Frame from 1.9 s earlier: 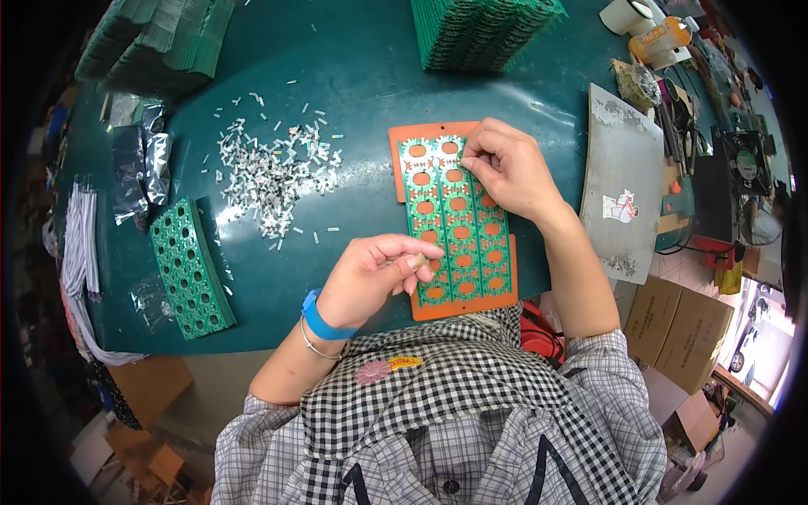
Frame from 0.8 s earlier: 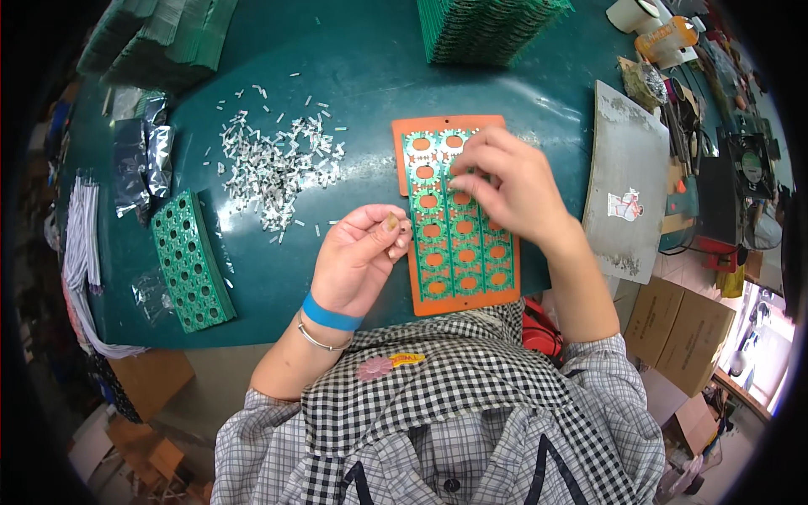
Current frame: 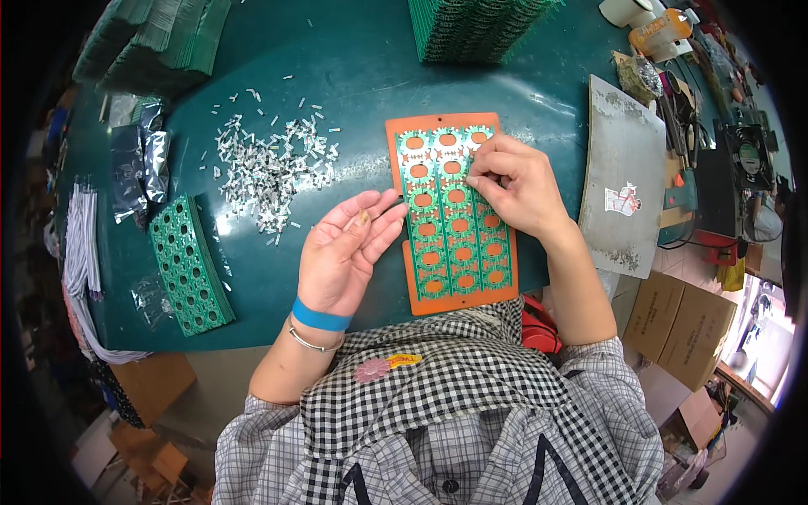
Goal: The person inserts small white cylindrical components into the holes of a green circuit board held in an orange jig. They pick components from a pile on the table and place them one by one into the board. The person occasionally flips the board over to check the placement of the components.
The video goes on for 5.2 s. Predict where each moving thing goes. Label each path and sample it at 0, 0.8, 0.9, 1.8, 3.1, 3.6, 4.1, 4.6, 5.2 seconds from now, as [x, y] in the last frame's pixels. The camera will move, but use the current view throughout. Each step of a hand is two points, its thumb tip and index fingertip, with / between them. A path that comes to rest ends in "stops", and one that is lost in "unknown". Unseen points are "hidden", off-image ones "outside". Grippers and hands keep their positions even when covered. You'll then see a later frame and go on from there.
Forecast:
left hand: [364, 216]/[377, 194] [371, 214]/[390, 203] [375, 217]/[393, 209] [382, 225]/[388, 197] [417, 270]/[428, 206] [340, 225]/[338, 189] [289, 205]/[281, 202] [273, 199]/[265, 197] [276, 196]/[271, 196]
right hand: [475, 178]/[478, 173] [472, 183]/[468, 177] [469, 183]/[463, 175] [473, 213]/[475, 208] [441, 267]/[447, 259] [482, 241]/[488, 239] [482, 242]/[488, 241] [474, 243]/[480, 237] [474, 244]/[476, 235]

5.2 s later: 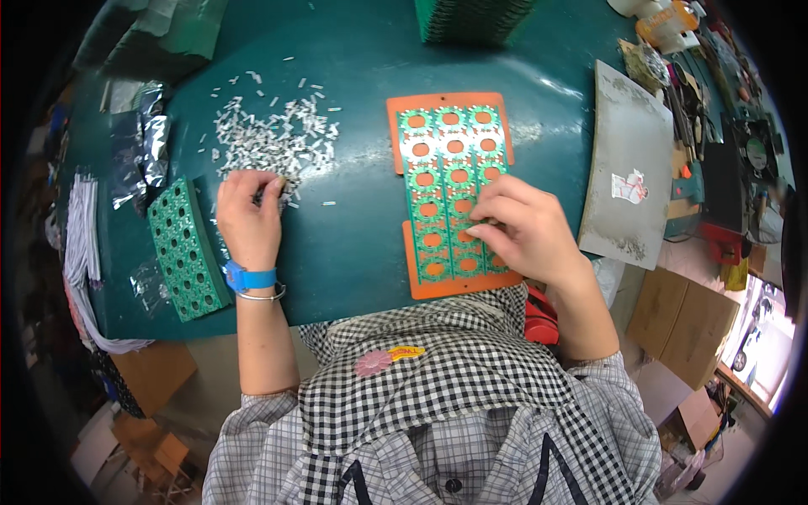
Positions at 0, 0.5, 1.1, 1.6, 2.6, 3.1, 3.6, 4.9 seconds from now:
left hand: [275, 177]/[270, 176] [345, 199]/[347, 177] [413, 269]/[426, 216] [433, 304]/[450, 258] [385, 238]/[395, 241] [392, 244]/[397, 247] [403, 250]/[409, 249] [398, 225]/[410, 216]
right hand: [478, 227]/[480, 217] [419, 220]/[418, 210] [435, 267]/[433, 255] [460, 298]/[460, 295] [485, 253]/[486, 249] [485, 251]/[487, 248] [482, 253]/[482, 253] [494, 105]/[497, 104]

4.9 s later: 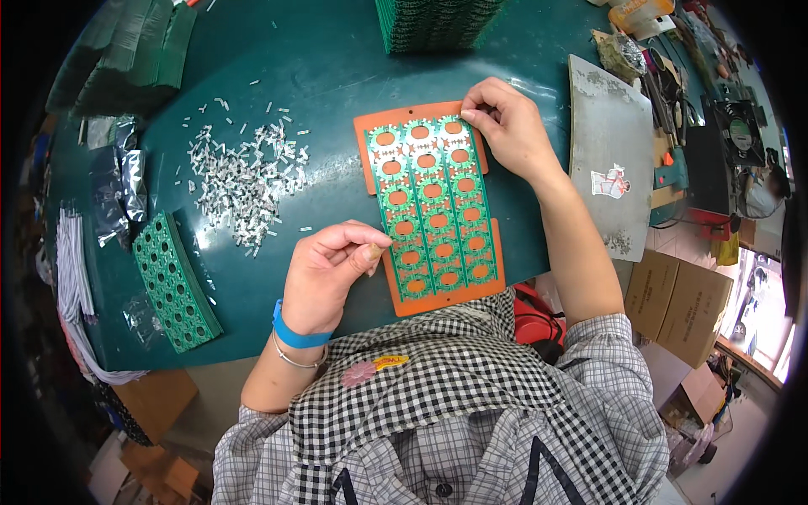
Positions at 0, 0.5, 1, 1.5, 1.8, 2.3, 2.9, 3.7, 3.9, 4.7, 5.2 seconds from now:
left hand: [375, 247]/[385, 236] [379, 253]/[384, 242] [377, 251]/[379, 242] [384, 237]/[389, 218] [402, 247]/[409, 229] [373, 245]/[376, 228] [375, 247]/[377, 235] [366, 239]/[372, 228] [359, 224]/[363, 207] [317, 215]/[321, 211] [341, 239]/[348, 232]
right hand: [465, 112]/[468, 110] [459, 110]/[460, 105] [459, 111]/[461, 107] [409, 254]/[415, 236] [426, 252]/[431, 245] [467, 135]/[474, 130] [464, 140]/[467, 133] [459, 207]/[467, 200] [474, 179]/[480, 173] [477, 167]/[482, 162] [475, 173]/[473, 166]

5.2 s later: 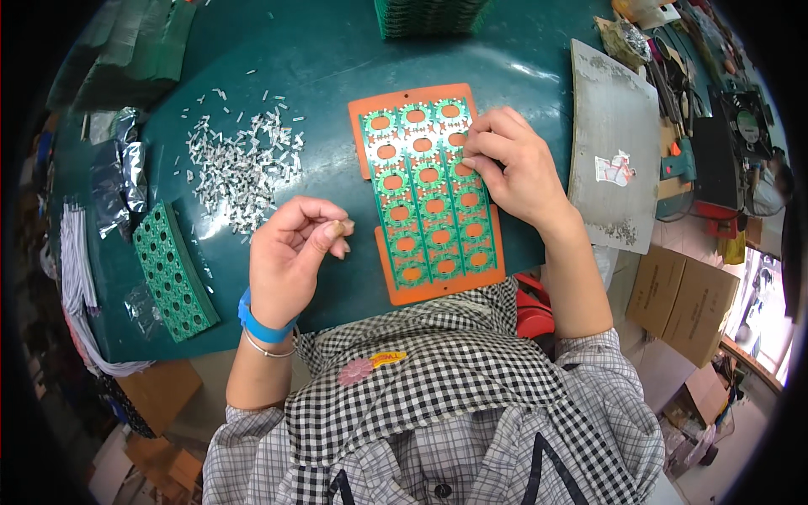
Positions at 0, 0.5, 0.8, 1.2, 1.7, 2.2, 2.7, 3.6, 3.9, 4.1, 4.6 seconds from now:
left hand: [335, 225]/[342, 218] [395, 241]/[419, 237] [358, 243]/[356, 223] [296, 214]/[288, 215] [303, 210]/[306, 210] [394, 243]/[405, 243] [342, 239]/[337, 202] [241, 196]/[241, 189] [263, 203]/[265, 187] [317, 220]/[310, 186] [399, 261]/[399, 214]
right hand: [474, 159]/[471, 152] [426, 257]/[427, 244] [470, 208]/[473, 202] [484, 187]/[485, 178] [480, 192]/[480, 184] [420, 258]/[424, 246] [485, 213]/[493, 208] [481, 218]/[488, 211] [483, 226]/[486, 212] [465, 225]/[464, 212] [434, 250]/[437, 236]

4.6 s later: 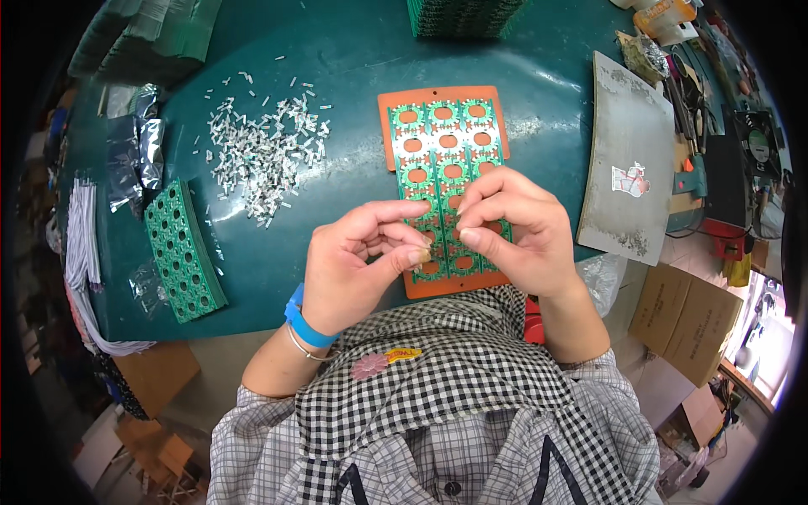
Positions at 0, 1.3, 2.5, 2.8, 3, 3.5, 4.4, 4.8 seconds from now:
orange jig with green circuit board: [452, 188] [452, 188] [468, 194] [510, 147] [485, 168] [465, 180] stops
left hand: [419, 252]/[423, 206] [396, 248]/[398, 230] [408, 277]/[420, 272] [361, 212]/[361, 202] [384, 201]/[386, 188] [436, 238]/[445, 218] [389, 172]/[390, 158] [390, 177]/[389, 163]
right hand: [455, 244]/[459, 230] [511, 247]/[517, 241] [555, 136]/[545, 151] [573, 218]/[558, 204] [481, 284]/[468, 261] [471, 271]/[473, 262] [442, 96]/[451, 96] [440, 96]/[446, 93]

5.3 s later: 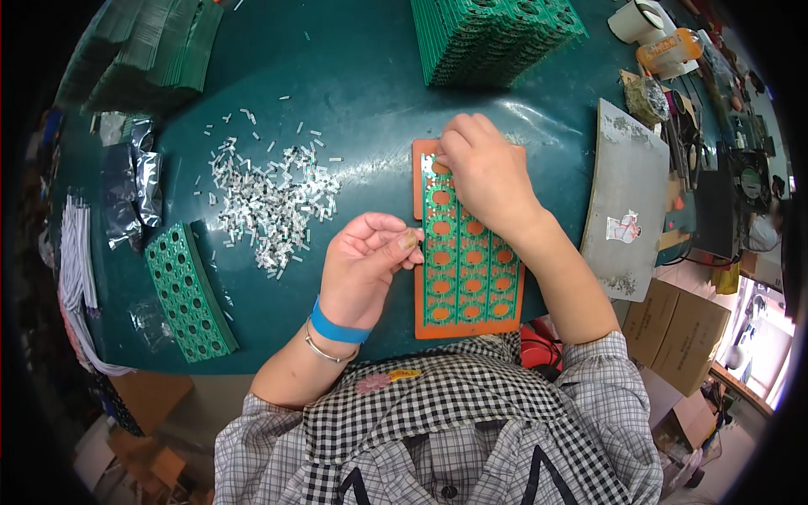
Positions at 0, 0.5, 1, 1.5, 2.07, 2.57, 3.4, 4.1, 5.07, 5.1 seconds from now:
left hand: [402, 237]/[399, 224] [411, 237]/[415, 225] [333, 159]/[325, 158] [327, 157]/[322, 157] [376, 216]/[369, 205] [391, 230]/[388, 220] [402, 233]/[394, 202] [305, 209]/[294, 189] [302, 202]/[296, 204] [303, 202]/[296, 202]
right hand: [445, 158]/[452, 151] [439, 241]/[448, 234] [484, 152]/[490, 153] [482, 152]/[490, 152] [453, 180]/[460, 174] [451, 180]/[458, 174] [445, 187]/[446, 176] [459, 213]/[462, 208] stops

